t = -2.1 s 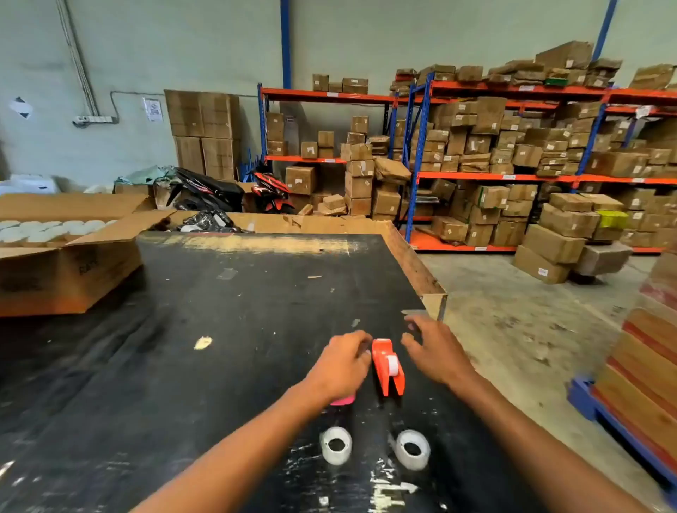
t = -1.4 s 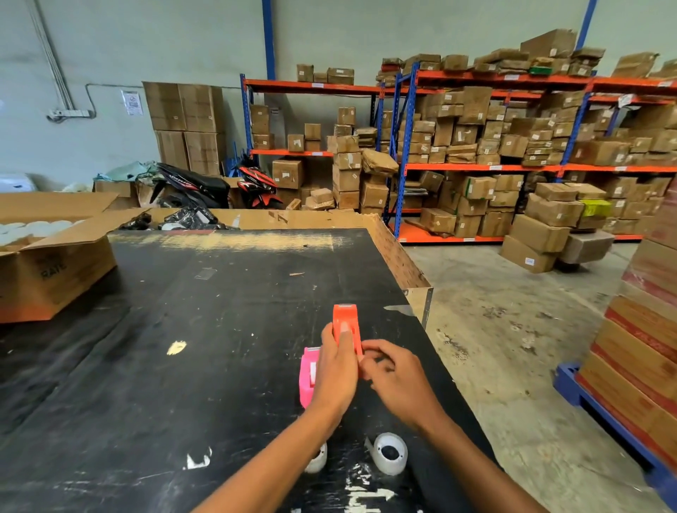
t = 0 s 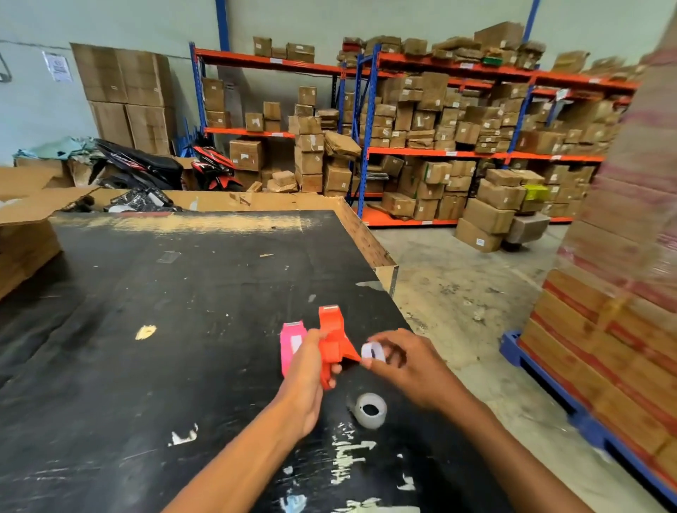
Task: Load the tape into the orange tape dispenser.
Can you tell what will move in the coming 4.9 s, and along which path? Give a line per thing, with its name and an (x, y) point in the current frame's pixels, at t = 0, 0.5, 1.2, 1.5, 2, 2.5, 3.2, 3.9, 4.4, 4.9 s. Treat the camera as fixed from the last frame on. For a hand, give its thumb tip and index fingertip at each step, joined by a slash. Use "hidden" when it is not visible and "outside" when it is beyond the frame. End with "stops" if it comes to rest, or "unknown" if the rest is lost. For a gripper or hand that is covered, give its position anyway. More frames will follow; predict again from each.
orange tape dispenser: (331, 344) (314, 347) (294, 355) (282, 349) (263, 342) (267, 342) (271, 339) (259, 319) (267, 311) (266, 309)
orange dispenser side cover: (350, 348) (350, 348) (350, 348) (350, 348) (320, 327) (275, 315) (252, 324) (223, 311) (227, 305) (229, 300)
clear tape roll: (369, 410) (369, 408) (313, 361) (294, 359) (271, 349) (274, 348) (276, 350) (261, 332) (267, 324) (265, 323)
empty white tape core: (372, 353) (390, 380) stops
left hand: (328, 331)/(344, 337) (314, 335)/(326, 341) (300, 353)/(300, 344) (283, 349)/(290, 343) (261, 340)/(271, 335) (266, 338)/(280, 332) (268, 339)/(287, 332) (248, 313)/(273, 310) (259, 304)/(274, 295) (256, 302)/(272, 294)
right hand: (361, 359)/(364, 345) (366, 405)/(362, 370) (314, 361)/(301, 346) (291, 358)/(291, 341) (323, 336)/(324, 337) (292, 331)/(288, 314) (288, 345)/(283, 329) (278, 324)/(268, 313) (279, 309)/(275, 276) (280, 277)/(269, 260)

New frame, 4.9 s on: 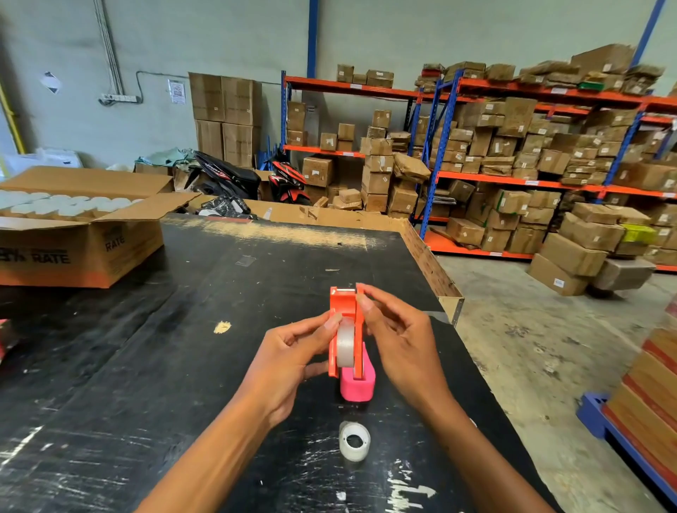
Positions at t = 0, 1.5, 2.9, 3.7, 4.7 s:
orange tape dispenser: (345, 329) (357, 315) (348, 344) (388, 360) (443, 361)
orange dispenser side cover: (360, 330) (360, 322) (358, 342) (373, 353) (417, 382)
clear tape roll: (345, 344) (345, 334) (342, 348) (356, 362) hidden
left hand: (337, 321)/(349, 315) (338, 310)/(350, 304) (345, 314)/(355, 313) (363, 350)/(365, 335) (409, 353)/(421, 370)
right hand: (364, 300)/(353, 282) (368, 286)/(349, 288) (359, 280)/(356, 282) (365, 303)/(366, 312) (414, 360)/(411, 381)

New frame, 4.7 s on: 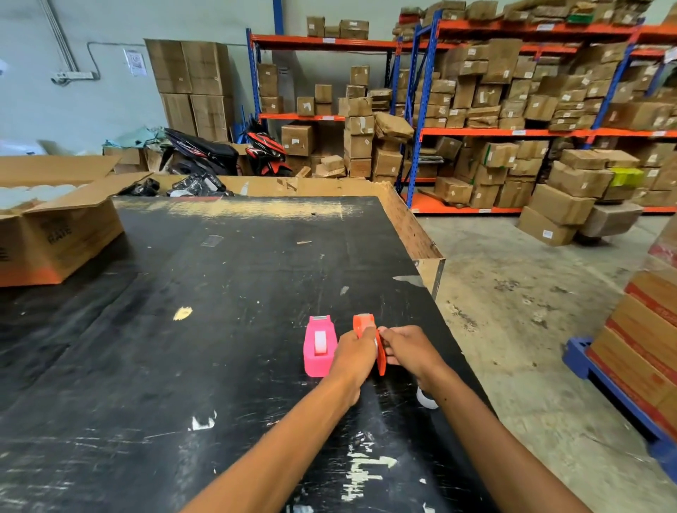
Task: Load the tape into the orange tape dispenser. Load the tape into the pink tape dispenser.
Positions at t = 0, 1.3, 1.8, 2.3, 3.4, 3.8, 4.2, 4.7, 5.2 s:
orange tape dispenser: (367, 338) (275, 361) stops
orange dispenser side cover: (380, 352) (363, 358) stops
pink tape dispenser: (319, 347) (288, 350) (255, 369) stops
clear tape roll: (308, 420) (308, 420) (308, 420) (308, 420) (300, 403) (258, 371) (263, 369) (278, 353) (266, 356)
empty white tape core: (319, 342) (315, 337) (319, 327) (337, 352) hidden hidden (366, 419) stops
small clear plastic spindle: hidden hidden (314, 329) (328, 352) (256, 380) (252, 377) (258, 372) (259, 361) (262, 357)
left hand: (371, 323)/(383, 339) (331, 374)/(318, 351) (305, 323)/(320, 336) (330, 348)/(348, 364) (253, 378)/(262, 372) (253, 379)/(260, 366) (256, 381)/(268, 363) (255, 366)/(261, 348) (260, 354)/(267, 346)
right hand: (380, 329)/(379, 350) (308, 334)/(320, 339) (311, 326)/(320, 329) (322, 364)/(324, 365) (290, 413)/(297, 387) (260, 391)/(274, 326) (265, 392)/(275, 322) (283, 379)/(294, 311) (268, 378)/(281, 320)

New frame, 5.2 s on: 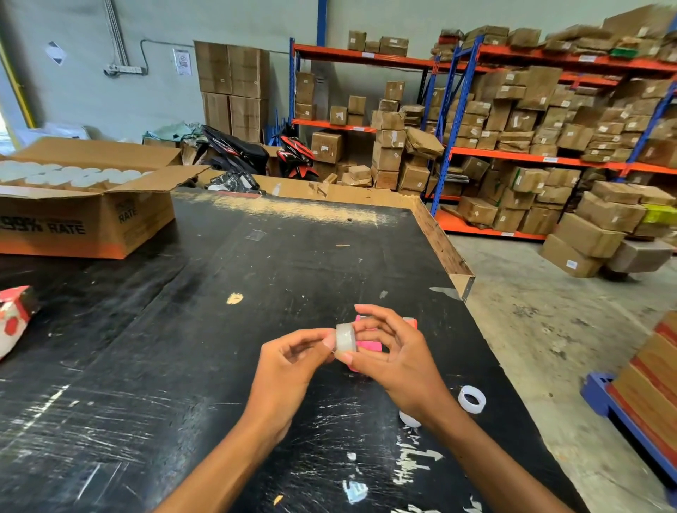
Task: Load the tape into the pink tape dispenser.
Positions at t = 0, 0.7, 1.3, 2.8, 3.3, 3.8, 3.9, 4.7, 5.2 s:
clear tape roll: (345, 340) (351, 332) (352, 328) (369, 326) (366, 337) (366, 338) (366, 339) stops
small clear plastic spindle: (334, 342) (339, 331) (345, 329) hidden hidden hidden hidden hidden hidden
left hand: (333, 339)/(339, 332) (332, 327)/(338, 320) (341, 327)/(352, 328) (384, 362)/(370, 327) (384, 362)/(367, 325) (385, 362)/(362, 326) (384, 362)/(360, 324) (365, 333)/(358, 327) (365, 334)/(356, 325)
right hand: (340, 360)/(352, 311) (345, 354)/(358, 305) (351, 347)/(355, 315) (363, 339)/(359, 322) (361, 345)/(361, 335) (366, 341)/(356, 318) (367, 336)/(358, 320) (367, 311)/(362, 309) (371, 318)/(363, 316)

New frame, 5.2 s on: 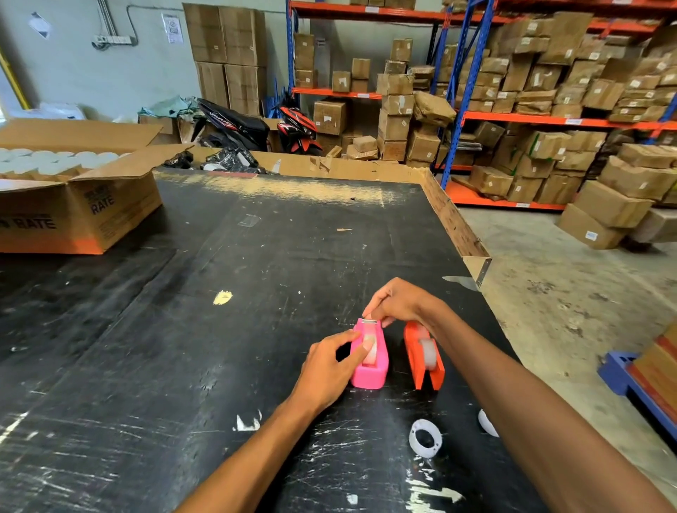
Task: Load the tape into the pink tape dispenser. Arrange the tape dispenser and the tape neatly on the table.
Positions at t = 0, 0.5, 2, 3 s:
empty white tape core: (489, 422) (489, 422) (368, 407) (311, 363)
empty white tape core: (425, 438) (425, 438) (296, 386) (276, 356)
left hand: (369, 341)/(359, 327) (371, 339)/(365, 327) (314, 394)/(313, 370) (284, 367)/(284, 332)
right hand: (376, 319)/(367, 315) (385, 310)/(376, 314) (356, 418)/(361, 398) (307, 372)/(306, 343)

